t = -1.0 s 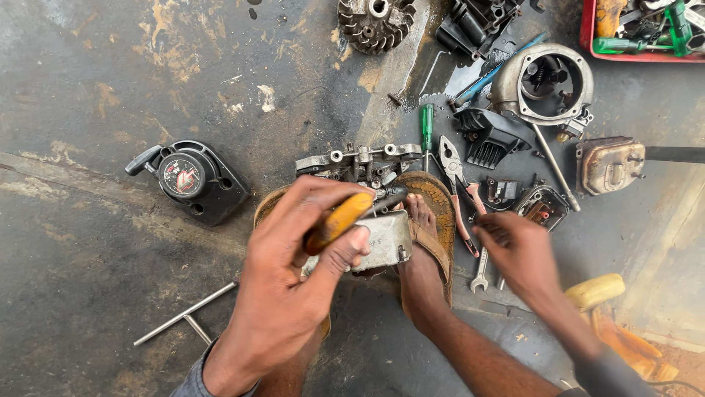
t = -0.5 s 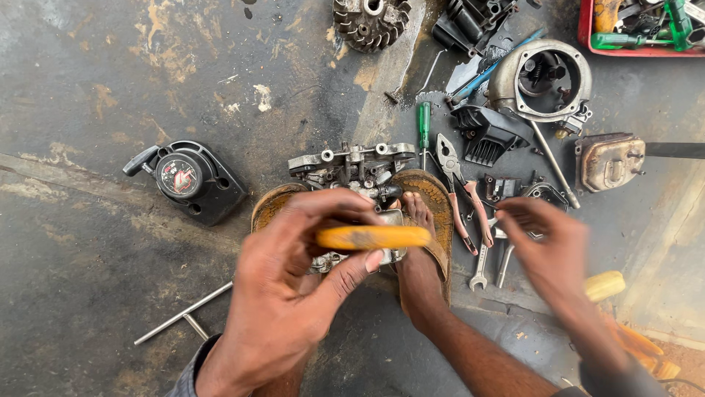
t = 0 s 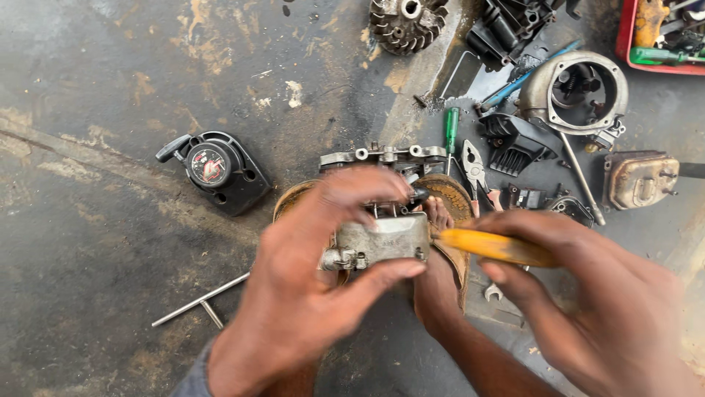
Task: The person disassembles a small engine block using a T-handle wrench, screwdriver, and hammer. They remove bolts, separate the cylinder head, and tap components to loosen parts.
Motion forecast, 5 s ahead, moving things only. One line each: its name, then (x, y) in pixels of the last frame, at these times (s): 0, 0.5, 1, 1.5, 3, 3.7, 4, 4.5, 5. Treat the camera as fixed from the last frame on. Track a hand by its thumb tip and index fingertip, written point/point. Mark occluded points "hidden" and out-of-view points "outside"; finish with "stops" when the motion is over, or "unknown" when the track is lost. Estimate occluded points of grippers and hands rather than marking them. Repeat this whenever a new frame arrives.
yellow T-handle wrench: (496, 247) (418, 279) (386, 284) (454, 284) (435, 279) (422, 273) (428, 277) (423, 275) (411, 297)
small metal engine block: (382, 210) (385, 208) (386, 206) (402, 209) (404, 208) (404, 208) (406, 210) (407, 207) (413, 197)
left hand: (418, 278)/(401, 187) (362, 285)/(353, 160) (382, 279)/(358, 150) (395, 272)/(390, 156) (369, 270)/(385, 156) (365, 260)/(386, 144) (364, 259)/(387, 145) (370, 257)/(397, 141) (368, 262)/(411, 140)
right hand: (483, 278)/(497, 224) (418, 309)/(418, 266) (407, 308)/(391, 259) (440, 297)/(458, 242) (427, 279)/(415, 261) (420, 263)/(429, 274) (432, 272)/(432, 269) (429, 282)/(427, 279) (381, 305)/(403, 256)

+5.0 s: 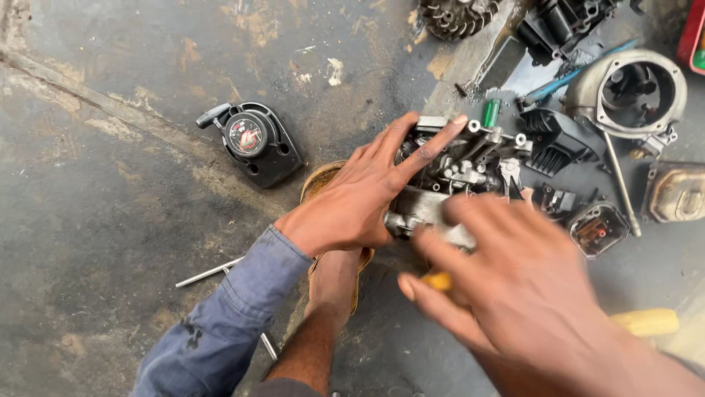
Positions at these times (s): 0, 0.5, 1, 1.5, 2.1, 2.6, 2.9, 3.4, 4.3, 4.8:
yellow T-handle wrench: (443, 281) (491, 288) (476, 270) (476, 265) (483, 278) (486, 276) (481, 284) (481, 281) (486, 275) (477, 272)
left hand: (395, 247)/(457, 124) (418, 262)/(447, 205) (439, 269)/(458, 252) (442, 267)/(456, 250) (438, 274)/(460, 255) (433, 274)/(464, 258) (435, 276)/(464, 257) (435, 271)/(462, 255) (435, 269)/(458, 254) (440, 270)/(453, 256)
right hand: (411, 285)/(437, 240) (449, 302)/(440, 240) (493, 296)/(496, 270) (474, 342)/(492, 286) (480, 324)/(508, 253) (447, 324)/(467, 283) (447, 348)/(470, 283) (483, 334)/(509, 282) (434, 349)/(455, 299) (464, 325)/(469, 283)

